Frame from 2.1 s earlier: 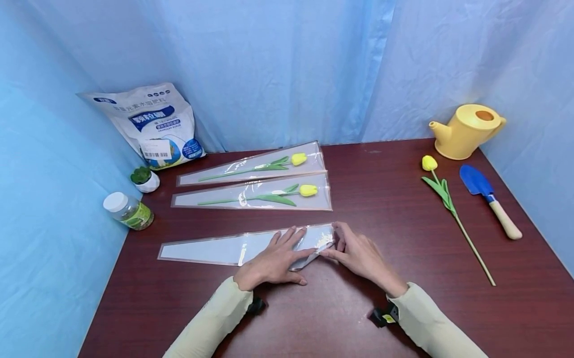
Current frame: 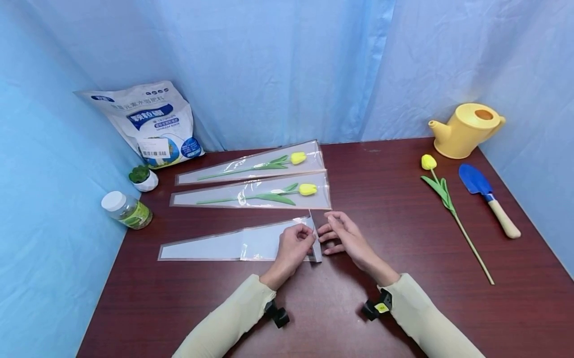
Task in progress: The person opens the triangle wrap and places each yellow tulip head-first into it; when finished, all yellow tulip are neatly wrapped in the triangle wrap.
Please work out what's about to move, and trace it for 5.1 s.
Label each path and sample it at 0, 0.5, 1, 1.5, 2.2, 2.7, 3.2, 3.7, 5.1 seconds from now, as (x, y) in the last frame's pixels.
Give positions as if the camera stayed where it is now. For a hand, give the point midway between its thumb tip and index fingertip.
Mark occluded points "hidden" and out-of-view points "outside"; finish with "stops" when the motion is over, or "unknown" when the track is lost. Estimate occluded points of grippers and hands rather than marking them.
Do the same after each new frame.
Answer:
right hand: (330, 216) (322, 221) (327, 224) (334, 234) (370, 204) (437, 192) (464, 209) (462, 224) (461, 224)

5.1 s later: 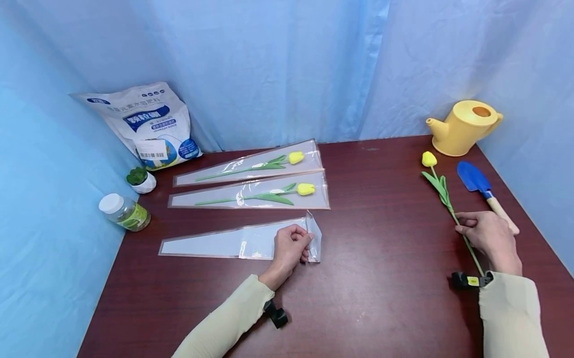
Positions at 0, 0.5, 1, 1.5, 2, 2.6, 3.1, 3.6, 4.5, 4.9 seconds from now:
yellow tulip with green stem: (451, 210) (450, 210) (453, 208) (449, 205) (446, 202) (444, 198) (438, 192) (433, 190) (425, 193) (410, 203)
right hand: (459, 222) (458, 222) (456, 217) (449, 214) (442, 209) (437, 203) (428, 196) (422, 193) (412, 192) (398, 203)

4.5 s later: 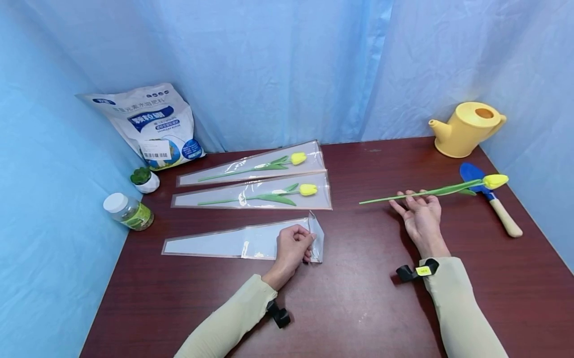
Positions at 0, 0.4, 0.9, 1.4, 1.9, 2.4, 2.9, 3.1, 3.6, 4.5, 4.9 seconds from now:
yellow tulip with green stem: (427, 194) (413, 204) (398, 205) (394, 205) (388, 206) (376, 205) (360, 210) (353, 210) (351, 212) (332, 216) (326, 219)
left hand: (318, 236) (318, 236) (320, 234) (323, 230) (331, 222) stops
right hand: (415, 193) (400, 204) (385, 205) (379, 206) (374, 207) (374, 202) (358, 209) (355, 208) (371, 203) (366, 203) (358, 207)

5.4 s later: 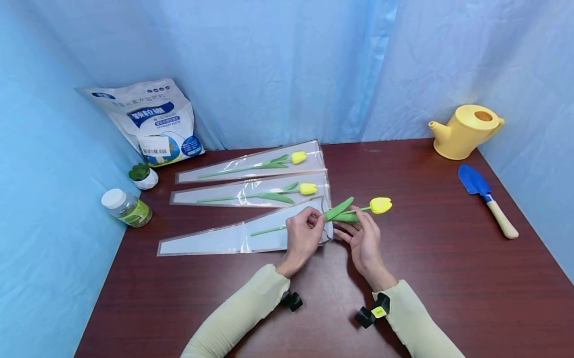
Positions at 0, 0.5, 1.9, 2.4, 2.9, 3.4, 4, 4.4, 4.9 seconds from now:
clear triangular flower wrap: (250, 236) (252, 234) (250, 237) (250, 238) (253, 240) (261, 235) (271, 225) (271, 222) (270, 220)
yellow tulip with green stem: (317, 220) (315, 221) (300, 224) (291, 227) (294, 229) (299, 226) (307, 218) stops
left hand: (328, 217) (329, 218) (329, 216) (331, 215) (336, 217) (305, 203) (285, 224) (282, 217) (280, 217)
right hand: (357, 208) (360, 213) (349, 213) (340, 213) (343, 213) (348, 212) (359, 206) (360, 206) (364, 200)

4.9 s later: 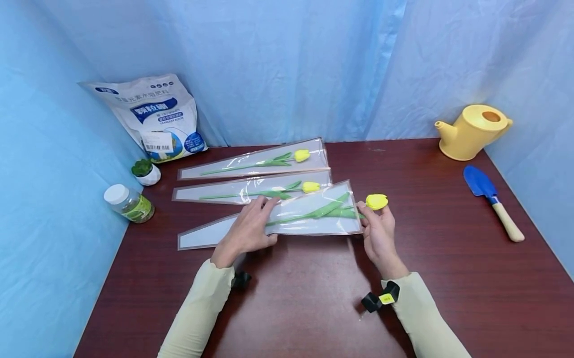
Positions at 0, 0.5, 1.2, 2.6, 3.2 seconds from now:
yellow tulip with green stem: (307, 216) (301, 215) (293, 218) (272, 222) (263, 224)
right hand: (368, 200) (375, 194) (369, 197) (361, 198) (351, 204)

